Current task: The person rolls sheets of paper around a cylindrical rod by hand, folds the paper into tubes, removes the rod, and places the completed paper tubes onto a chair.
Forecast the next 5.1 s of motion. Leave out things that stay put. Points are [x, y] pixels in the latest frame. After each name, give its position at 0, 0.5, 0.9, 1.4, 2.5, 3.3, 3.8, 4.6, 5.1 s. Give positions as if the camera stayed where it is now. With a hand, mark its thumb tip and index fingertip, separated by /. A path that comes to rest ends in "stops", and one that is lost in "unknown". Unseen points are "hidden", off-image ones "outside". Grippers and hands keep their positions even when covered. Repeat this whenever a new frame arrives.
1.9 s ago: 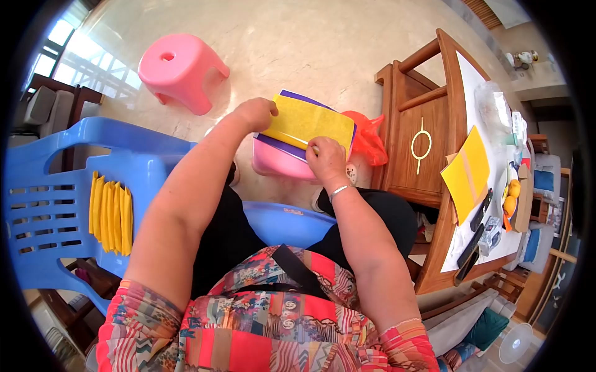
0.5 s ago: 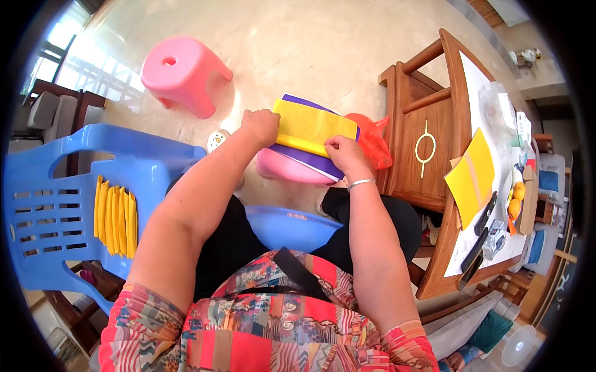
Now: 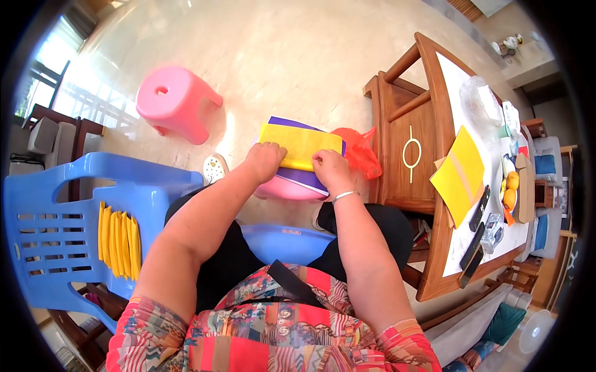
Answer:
yellow paper sheet: [300, 147] [298, 146] [297, 147] [297, 150] [296, 150] [289, 156] [284, 155] [284, 147] [285, 144]
left hand: [275, 161]/[278, 158] [274, 161]/[277, 158] [273, 161]/[275, 158] [272, 168]/[273, 162] [272, 152]/[273, 152] [266, 155]/[269, 147] [265, 146]/[264, 137] [263, 118]/[262, 123] [260, 100]/[261, 113]
right hand: [315, 160]/[315, 159] [305, 171]/[308, 166] [304, 168]/[308, 164] [306, 176]/[307, 166] [308, 157]/[309, 156] [309, 162]/[307, 156] [302, 159]/[309, 152] [294, 155]/[301, 152] [290, 152]/[291, 152]

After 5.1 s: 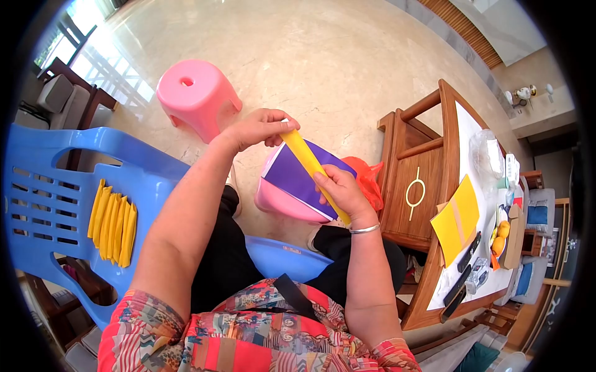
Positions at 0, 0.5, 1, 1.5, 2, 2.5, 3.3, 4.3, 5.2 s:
yellow paper sheet: [310, 167] [310, 167] [319, 180] [378, 157] [334, 158] [338, 155] [326, 161] [324, 182] [358, 167]
white cylindrical rod: [285, 122] [289, 123] [284, 120] [293, 145] [307, 180] [316, 182] stops
left hand: [297, 121]/[293, 133] [290, 113]/[297, 124] [274, 91]/[274, 106] [264, 115]/[262, 136] [282, 152]/[275, 156] [308, 117]/[305, 114] [310, 140]/[308, 137] [320, 168]/[317, 165] [343, 170]/[360, 159]
right hand: [313, 176]/[312, 175] [303, 182]/[310, 180] [313, 200]/[315, 193] [362, 164]/[366, 164] [324, 175]/[330, 173] [334, 172]/[339, 166] [327, 185]/[333, 178] [305, 199]/[305, 196] [329, 173]/[327, 169]

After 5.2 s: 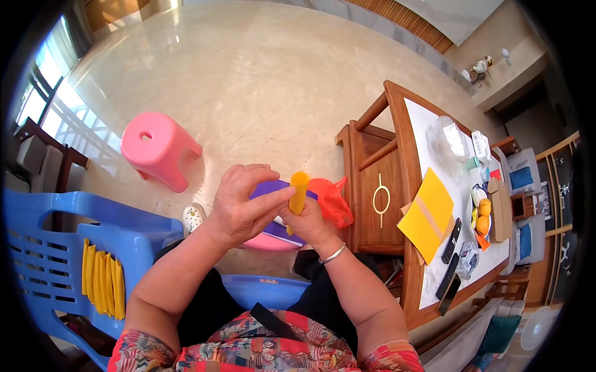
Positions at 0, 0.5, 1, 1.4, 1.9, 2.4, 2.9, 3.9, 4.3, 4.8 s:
yellow paper sheet: [298, 195] [289, 201] [272, 183] [281, 137] [314, 197] [307, 196] [300, 201] [264, 151] [273, 157] [274, 157]
left hand: [279, 203]/[289, 191] [281, 204]/[279, 195] [249, 171]/[242, 167] [221, 152]/[225, 158] [281, 207]/[283, 213] [283, 205]/[296, 192] [286, 210]/[297, 195] [212, 139]/[216, 141] [220, 142]/[222, 149] [222, 144]/[224, 150]
right hand: [275, 206]/[275, 202] [272, 208]/[273, 200] [283, 203]/[287, 198] [300, 190]/[309, 167] [285, 209]/[291, 196] [280, 210]/[285, 203] [276, 213]/[278, 205] [336, 171]/[338, 166] [314, 178]/[321, 174] [316, 176]/[322, 172]

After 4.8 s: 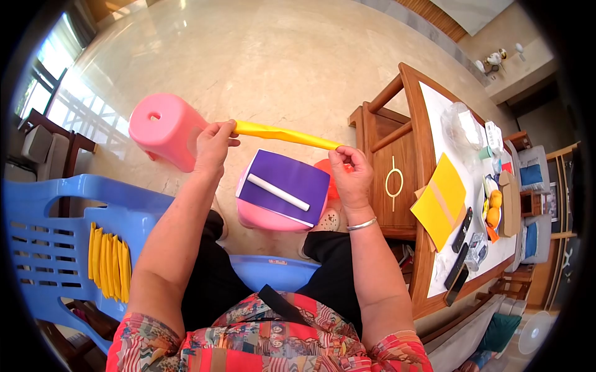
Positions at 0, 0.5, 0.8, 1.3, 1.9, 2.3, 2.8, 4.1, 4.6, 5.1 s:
yellow paper sheet: [286, 135] [288, 139] [279, 125] [108, 240] [100, 260] hidden hidden hidden hidden hidden
white cylindrical rod: [278, 192] [278, 192] [278, 192] [278, 192] [259, 202] [272, 191] [332, 148] [295, 173] stops
left hand: [233, 119]/[235, 126] [233, 124]/[234, 128] [215, 124]/[220, 127] [91, 271]/[96, 272] [87, 285]/[90, 286] [187, 193]/[188, 188] [262, 208]/[274, 194] [257, 184]/[243, 178] [261, 186]/[251, 178] [259, 190]/[248, 178]
right hand: [330, 154]/[337, 150] [334, 154]/[334, 153] [343, 149]/[340, 148] [306, 174]/[307, 173] [292, 208]/[294, 194] [295, 198]/[298, 189] [324, 158]/[327, 154] [300, 193]/[304, 190] stops

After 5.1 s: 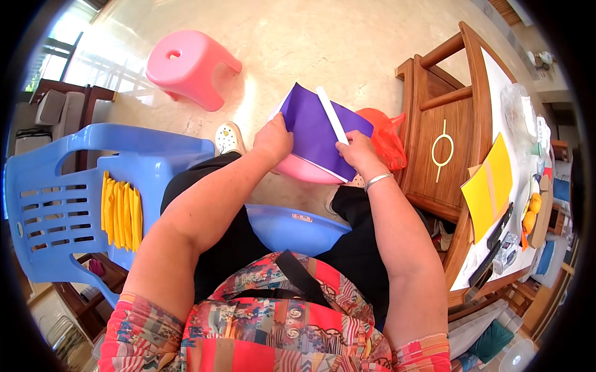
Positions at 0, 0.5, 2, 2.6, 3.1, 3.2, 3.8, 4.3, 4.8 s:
white cylindrical rod: [333, 117] [333, 117] [419, 92] [437, 96] [458, 108] [452, 121] [477, 147] [460, 136] [353, 130]
purple paper sheet: [321, 131] [321, 131] [323, 81] [336, 76] [347, 71] [341, 79] [349, 76] [345, 77] [327, 133]
left hand: [289, 134]/[278, 119] [293, 131]/[283, 124] [292, 83]/[302, 74] [285, 74]/[294, 67] [279, 73]/[281, 69] [275, 67]/[278, 62] [267, 49]/[279, 46] [276, 58]/[278, 52] [297, 118]/[300, 112]
right hand: [337, 143]/[343, 139] [336, 143]/[343, 140] [399, 97]/[387, 92] [400, 89]/[393, 83] [408, 102]/[408, 96] [405, 103]/[405, 98] [417, 101]/[415, 95] [410, 105]/[406, 95] [371, 152]/[367, 147]

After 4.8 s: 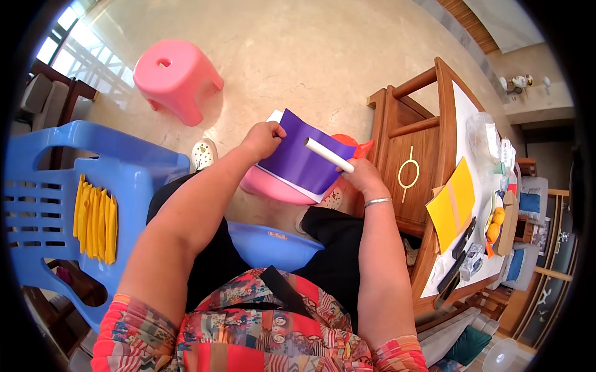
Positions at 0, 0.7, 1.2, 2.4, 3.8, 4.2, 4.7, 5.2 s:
white cylindrical rod: [330, 155] [319, 135] [305, 153] [274, 92] [269, 119] [268, 119] [279, 125] [282, 123]
purple paper sheet: [304, 156] [297, 156] [308, 162] [296, 146] [301, 153] stops
left hand: [278, 140]/[282, 136] [264, 129]/[267, 122] [280, 148]/[289, 143] [255, 108]/[252, 103] [270, 136]/[258, 135] [273, 135]/[262, 135] [276, 144]/[265, 140] [279, 142]/[270, 136]
right hand: [344, 175]/[340, 170] [322, 160]/[325, 159] [305, 164]/[311, 153] [299, 174]/[300, 172] [316, 176]/[322, 168] stops

